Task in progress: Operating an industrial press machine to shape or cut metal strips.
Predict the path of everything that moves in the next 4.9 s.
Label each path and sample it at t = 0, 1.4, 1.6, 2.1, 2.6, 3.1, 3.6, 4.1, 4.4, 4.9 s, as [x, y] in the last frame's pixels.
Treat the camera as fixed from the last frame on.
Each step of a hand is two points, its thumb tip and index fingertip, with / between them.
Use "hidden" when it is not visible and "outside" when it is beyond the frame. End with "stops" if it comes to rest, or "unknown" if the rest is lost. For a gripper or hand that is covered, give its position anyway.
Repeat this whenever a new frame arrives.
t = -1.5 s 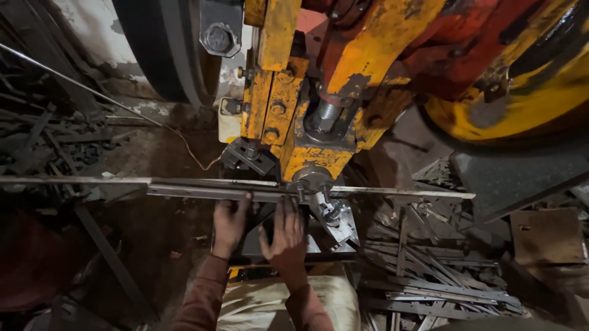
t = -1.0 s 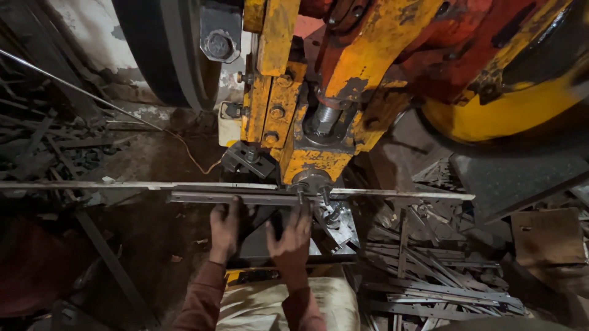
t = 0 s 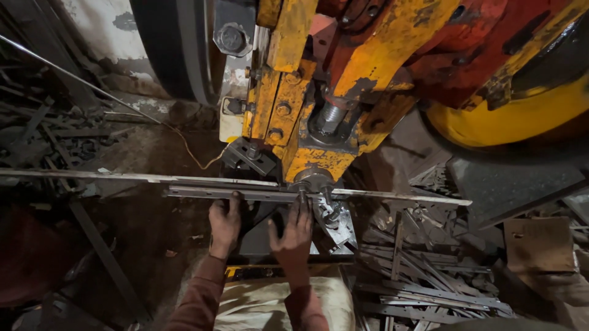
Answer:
flat steel strip with punched holes: [236, 193] [238, 193] [239, 193] [241, 191] [244, 191] [246, 192] [249, 191] [293, 195] [305, 197] [305, 198]
left hand: [235, 192]/[241, 200] [237, 193]/[243, 199] [237, 193]/[241, 198] [240, 190]/[245, 197] [240, 190]/[245, 196] [242, 191]/[246, 194] [220, 191]/[224, 185] [232, 190]/[236, 189] [247, 192]/[252, 190] [250, 193]/[254, 194]

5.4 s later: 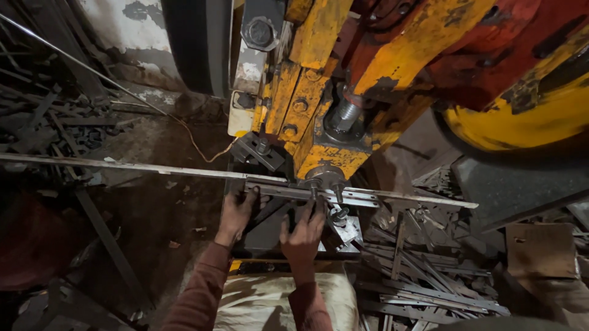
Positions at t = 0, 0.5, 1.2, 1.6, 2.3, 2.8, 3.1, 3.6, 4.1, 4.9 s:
flat steel strip with punched holes: [311, 194] [312, 194] [312, 194] [314, 195] [313, 194] [312, 194] [311, 194] [318, 194] [351, 197] [348, 195]
left hand: [256, 189]/[260, 186] [256, 189]/[260, 188] [256, 189]/[261, 189] [256, 191]/[261, 192] [257, 189]/[259, 189] [257, 188]/[260, 193] [254, 189]/[257, 191] [262, 196]/[265, 194] [293, 207]/[280, 199] [297, 204]/[279, 206]
right hand: [288, 217]/[312, 198] [290, 217]/[311, 198] [289, 218]/[311, 197] [289, 217]/[312, 200] [288, 220]/[310, 201] [289, 219]/[313, 198] [340, 218]/[359, 216] [357, 200]/[355, 200] [367, 199]/[366, 200] [362, 199]/[378, 195]

